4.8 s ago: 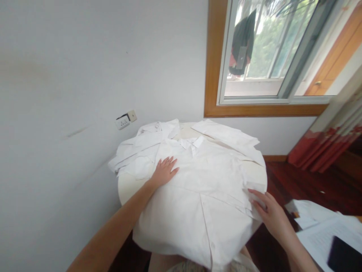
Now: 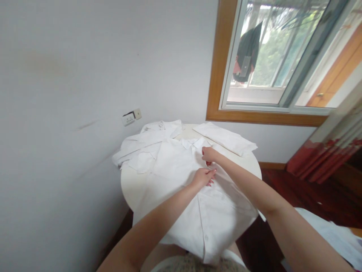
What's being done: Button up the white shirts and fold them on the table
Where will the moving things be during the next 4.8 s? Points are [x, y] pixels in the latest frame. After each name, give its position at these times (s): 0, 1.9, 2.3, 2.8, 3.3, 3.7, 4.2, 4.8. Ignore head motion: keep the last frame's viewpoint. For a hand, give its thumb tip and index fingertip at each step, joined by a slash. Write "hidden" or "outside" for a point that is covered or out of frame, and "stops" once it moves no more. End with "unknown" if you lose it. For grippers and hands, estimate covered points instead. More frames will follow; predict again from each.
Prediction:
left hand: [216, 169]/[216, 176] [175, 176]/[176, 181] [168, 186]/[162, 197] [158, 189]/[156, 194] [157, 194]/[156, 196] stops
right hand: [204, 159]/[203, 156] [215, 147]/[215, 149] [222, 149]/[219, 146] [217, 143]/[218, 142] [215, 144]/[214, 143] [219, 136]/[217, 138] [219, 142]/[216, 142] [221, 140]/[219, 139]

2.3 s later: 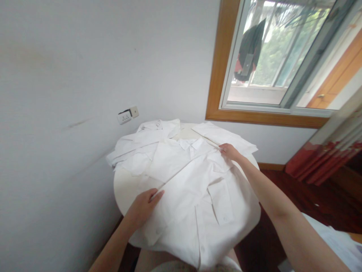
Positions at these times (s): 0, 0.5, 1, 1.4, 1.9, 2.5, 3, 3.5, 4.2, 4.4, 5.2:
left hand: [164, 191]/[156, 203] [152, 194]/[151, 200] [151, 200]/[151, 201] [151, 199]/[151, 200] [151, 199]/[151, 199] [151, 199]/[151, 200] [151, 198]/[149, 201] [148, 196]/[146, 198] stops
right hand: [222, 151]/[218, 147] [216, 144]/[217, 143] [214, 145]/[213, 144] [218, 138]/[216, 139] [218, 143]/[216, 144] [220, 141]/[219, 141] [211, 154]/[208, 151] [211, 158]/[213, 152] [208, 153]/[211, 148] [209, 152]/[210, 146] [202, 176]/[199, 173]

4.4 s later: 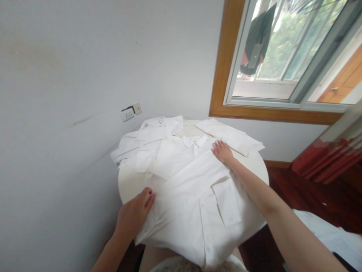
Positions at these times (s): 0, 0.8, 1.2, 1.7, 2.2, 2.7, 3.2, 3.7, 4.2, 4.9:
left hand: [152, 195]/[151, 196] [153, 195]/[150, 195] [154, 195]/[151, 196] [153, 195]/[150, 195] [153, 194]/[150, 195] [150, 195]/[147, 195] [177, 200]/[181, 185] [178, 201]/[180, 184] [178, 202]/[180, 184] [177, 149]/[173, 139]
right hand: [213, 149]/[214, 143] [206, 175]/[203, 172] [220, 193]/[218, 190] [246, 183]/[241, 189] [230, 172]/[222, 175] [191, 186]/[189, 169] [191, 185]/[190, 169] [181, 184]/[178, 172] [213, 156]/[213, 149] [210, 151]/[214, 146]

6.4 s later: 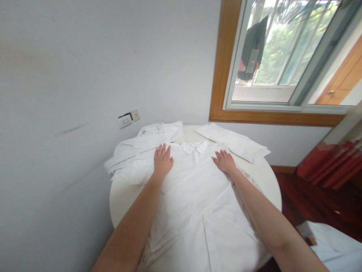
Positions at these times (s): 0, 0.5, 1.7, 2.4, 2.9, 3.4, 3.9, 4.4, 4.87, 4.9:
white button-up shirt: [201, 205] [201, 204] [200, 204] [198, 218] [201, 222] [201, 227] [201, 225] [200, 223] stops
left hand: [171, 157]/[170, 146] [166, 151]/[162, 144] [166, 152]/[167, 148] [148, 177]/[152, 175] [164, 189]/[175, 182] [167, 189]/[177, 181] [166, 204]/[176, 199] [191, 181]/[193, 177] [188, 188]/[189, 174] [188, 188]/[188, 174]
right hand: [213, 158]/[217, 152] [225, 155]/[229, 149] [222, 147]/[220, 145] [245, 169]/[241, 168] [237, 180]/[226, 171] [232, 178]/[225, 175] [233, 190]/[227, 187] [198, 180]/[194, 173] [198, 182]/[198, 170] [199, 182]/[200, 169]

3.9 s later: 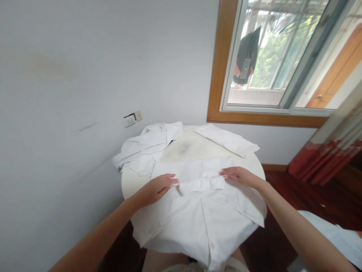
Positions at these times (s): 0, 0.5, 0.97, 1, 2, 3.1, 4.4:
white button-up shirt: [199, 206] [199, 204] [198, 204] [198, 204] [198, 204] [197, 178] [200, 183]
left hand: [171, 188]/[179, 185] [191, 171]/[193, 168] [189, 177]/[189, 167] [188, 177]/[188, 167] [162, 166]/[160, 164] [172, 142]/[173, 135] [195, 168]/[198, 158]
right hand: [226, 177]/[221, 176] [197, 171]/[193, 166] [196, 173]/[197, 163] [198, 173]/[198, 163] [230, 157]/[228, 158] [216, 141]/[213, 138] [199, 171]/[196, 162]

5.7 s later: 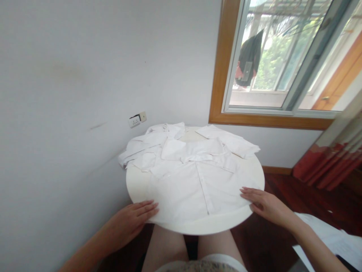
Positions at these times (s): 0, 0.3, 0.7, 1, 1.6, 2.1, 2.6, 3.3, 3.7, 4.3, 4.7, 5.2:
white button-up shirt: [198, 178] [198, 177] [198, 170] [197, 164] [197, 150] [190, 151] [191, 151] [191, 154] [191, 153] [193, 153] [190, 154] [190, 156]
left hand: [143, 221]/[160, 211] [144, 212]/[154, 207] [151, 191]/[153, 189] [157, 165]/[156, 164] [160, 136]/[157, 135] [160, 137]/[158, 136] [176, 143]/[179, 138] [183, 152]/[181, 146] [177, 150]/[176, 142] [188, 154]/[188, 148] [188, 155]/[188, 150] [188, 156]/[190, 151]
right hand: [254, 206]/[241, 197] [259, 209]/[248, 197] [248, 206]/[240, 192] [250, 194]/[240, 188] [238, 141]/[239, 143] [220, 137]/[220, 139] [207, 142]/[206, 139] [197, 149]/[201, 145] [208, 147]/[211, 142] [202, 147]/[204, 140] [190, 153]/[193, 148] [191, 155]/[195, 150]

